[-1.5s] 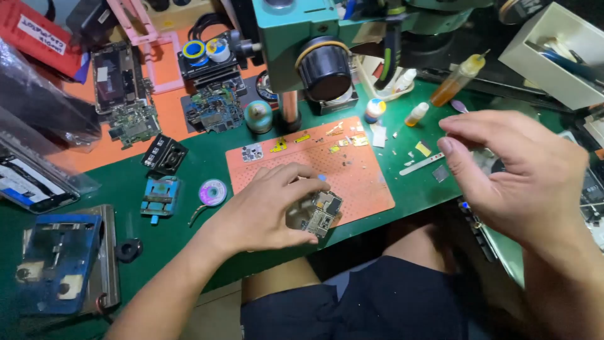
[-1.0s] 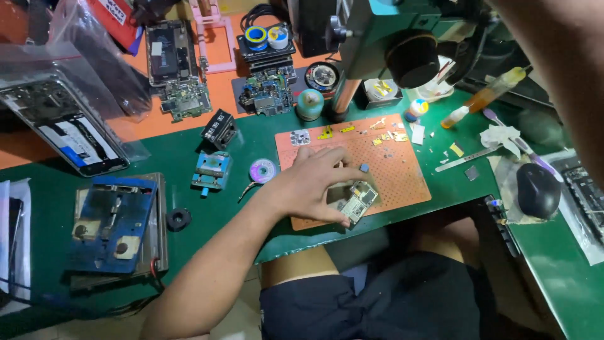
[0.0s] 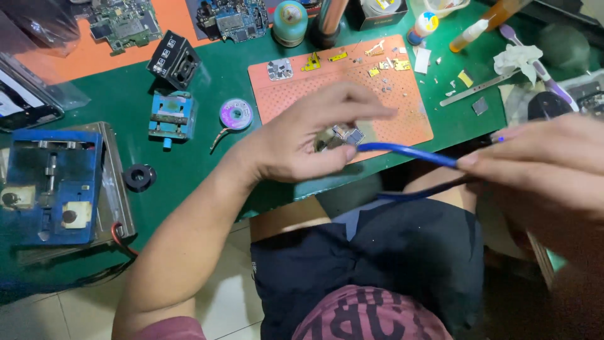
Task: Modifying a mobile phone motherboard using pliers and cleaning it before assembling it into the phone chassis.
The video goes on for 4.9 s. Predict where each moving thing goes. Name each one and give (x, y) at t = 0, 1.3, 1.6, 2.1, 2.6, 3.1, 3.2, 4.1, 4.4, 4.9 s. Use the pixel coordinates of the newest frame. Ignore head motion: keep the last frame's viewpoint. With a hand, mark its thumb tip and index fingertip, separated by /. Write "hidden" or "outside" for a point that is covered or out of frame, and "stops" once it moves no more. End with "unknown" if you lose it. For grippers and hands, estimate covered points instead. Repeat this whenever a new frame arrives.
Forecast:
small phone motherboard with metal shields: (344, 134) (344, 134) (344, 134) (341, 153) (351, 126) (353, 135) stops
blue-handled cutting pliers: (425, 172) (405, 218) (392, 213) (416, 172) (416, 118) (401, 119) stops
left hand: (354, 146)/(392, 117) (377, 192)/(380, 180) (378, 186)/(373, 189) (344, 169)/(372, 106) (374, 139)/(373, 74) (374, 142)/(375, 84) (375, 142)/(374, 83) (377, 145)/(375, 85) (377, 145)/(377, 87) (380, 146)/(377, 90)
right hand: (480, 192)/(462, 167) (444, 241)/(359, 219) (409, 223)/(354, 219) (418, 188)/(409, 149) (416, 130)/(417, 92) (393, 129)/(402, 101) (393, 129)/(403, 102) (393, 125)/(407, 107) stops

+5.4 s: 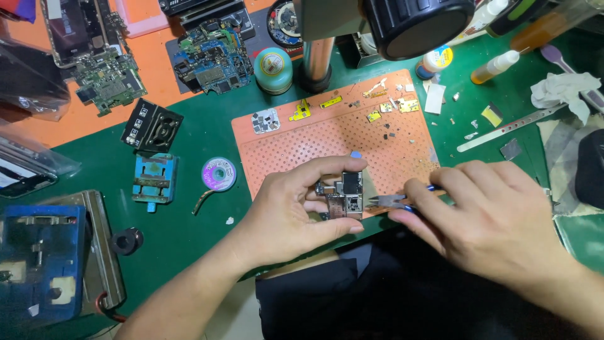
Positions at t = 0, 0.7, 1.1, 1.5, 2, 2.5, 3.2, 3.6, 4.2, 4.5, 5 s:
small phone motherboard with metal shields: (343, 195) (344, 199) (345, 201) (342, 186) (352, 182) (351, 180) (367, 196) (362, 190) (368, 193) (370, 196) (373, 196)
blue-handled cutting pliers: (401, 201) (413, 183) (417, 186) (420, 174) (429, 185) (414, 185) (433, 190) (407, 219) (400, 220) stops
left hand: (359, 228)/(361, 167) (359, 238)/(358, 169) (360, 235)/(362, 177) (334, 183)/(334, 148) (347, 195)/(353, 161) (354, 201)/(354, 137) (365, 246)/(360, 165) (363, 240)/(348, 169) (365, 243)/(359, 174) (366, 244)/(361, 170) (367, 243)/(365, 172)
right hand: (389, 210)/(419, 191) (408, 195)/(416, 163) (411, 197)/(423, 166) (423, 194)/(399, 166) (416, 196)/(404, 148) (390, 204)/(399, 141) (427, 202)/(407, 188) (397, 239)/(401, 198) (384, 235)/(399, 199) (386, 235)/(405, 207) (386, 234)/(407, 209)

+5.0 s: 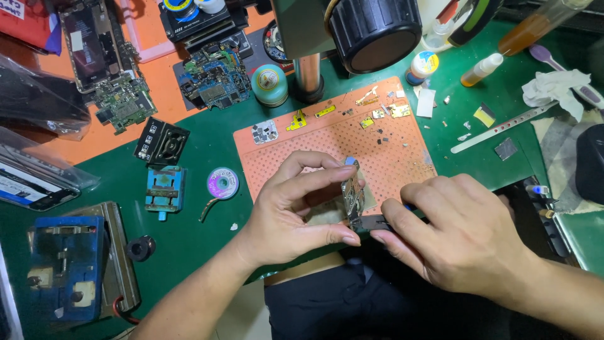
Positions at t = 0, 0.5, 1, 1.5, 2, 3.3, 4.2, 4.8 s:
small phone motherboard with metal shields: (353, 196) (353, 197) (355, 196) (343, 195) (338, 200) (351, 202) stops
blue-handled cutting pliers: (387, 223) (387, 225) (389, 224) (410, 199) (406, 184) (383, 233) (391, 229) (391, 229)
left hand: (354, 241)/(347, 175) (354, 245)/(350, 176) (357, 244)/(348, 169) (348, 236)/(325, 179) (342, 250)/(317, 181) (352, 251)/(341, 188) (355, 246)/(347, 176) (358, 245)/(348, 178)
right hand: (373, 233)/(393, 209) (373, 234)/(392, 210) (374, 234)/(399, 216) (399, 203)/(428, 199) (400, 198)/(410, 167) (372, 243)/(392, 220) (379, 237)/(404, 211) (378, 238)/(405, 218)

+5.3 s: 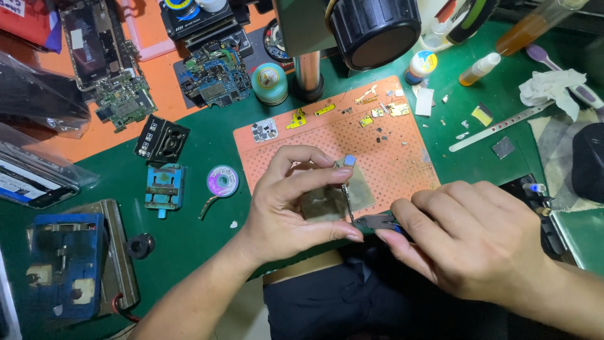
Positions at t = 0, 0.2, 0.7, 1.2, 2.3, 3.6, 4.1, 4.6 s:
small phone motherboard with metal shields: (344, 196) (345, 197) (334, 204) (333, 204) (349, 197) (349, 199) (350, 198) (342, 202)
left hand: (356, 236)/(342, 177) (356, 236)/(342, 176) (360, 226)/(351, 178) (359, 220)/(352, 182) (361, 232)/(349, 171) (355, 236)/(353, 171) (357, 238)/(352, 169) (358, 227)/(352, 186)

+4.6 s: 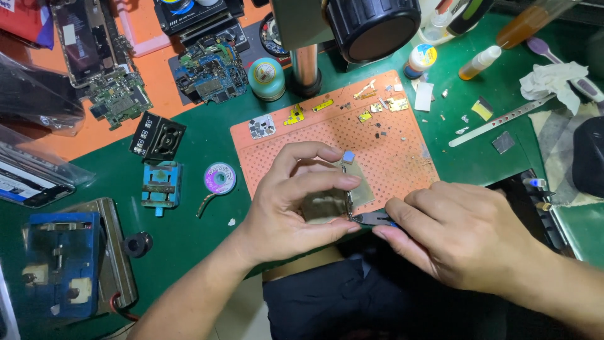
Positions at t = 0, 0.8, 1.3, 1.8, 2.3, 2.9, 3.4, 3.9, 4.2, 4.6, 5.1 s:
blue-handled cutting pliers: (387, 218) (393, 213) (387, 217) (388, 220) (397, 216) (397, 200) (406, 180) (390, 200) (392, 197) (401, 194) (421, 182)
left hand: (356, 225)/(350, 184) (355, 233)/(338, 165) (356, 236)/(342, 171) (358, 236)/(344, 173) (356, 220)/(339, 174) (349, 234)/(319, 180) (350, 230)/(334, 175) (331, 220)/(341, 162) (321, 208)/(346, 167) (316, 184)/(364, 183) (315, 181)/(361, 185)
right hand: (379, 231)/(391, 209) (394, 227)/(387, 195) (381, 233)/(386, 201) (381, 233)/(390, 209) (396, 227)/(397, 209) (384, 210)/(407, 197) (397, 186)/(406, 157) (390, 211)/(384, 180) (393, 210)/(388, 179) (399, 204)/(400, 173) (412, 187)/(412, 155)

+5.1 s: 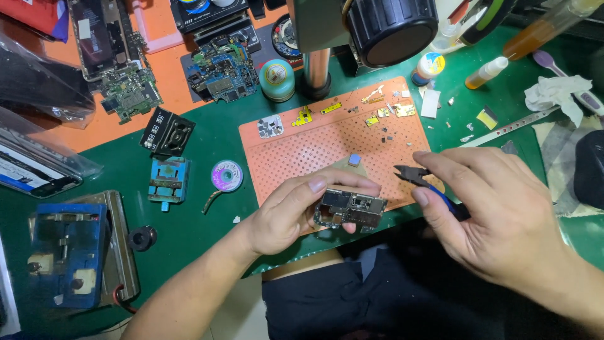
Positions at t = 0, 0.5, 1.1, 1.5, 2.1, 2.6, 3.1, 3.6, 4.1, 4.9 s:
small phone motherboard with metal shields: (350, 210) (345, 218) (343, 214) (339, 209) (338, 203) (340, 215) (341, 221) (341, 224) (341, 226) (340, 195)
blue-handled cutting pliers: (429, 185) (415, 193) (434, 180) (435, 181) (403, 194) (386, 208) (387, 215) (388, 216) (395, 213) (525, 115)
left hand: (326, 180)/(370, 186) (330, 178)/(370, 206) (346, 206)/(368, 209) (351, 204)/(366, 204) (340, 195)/(366, 170) (345, 208)/(373, 188) (346, 217)/(374, 191) (348, 221)/(375, 193) (348, 223)/(377, 198) (350, 208)/(359, 151)
right hand: (420, 189)/(422, 158) (404, 200)/(409, 171) (422, 187)/(431, 158) (424, 189)/(431, 159) (405, 208)/(397, 173) (388, 223)/(381, 188) (380, 226)/(384, 198) (380, 228)/(386, 200) (392, 222)/(401, 199) (514, 134)/(542, 94)

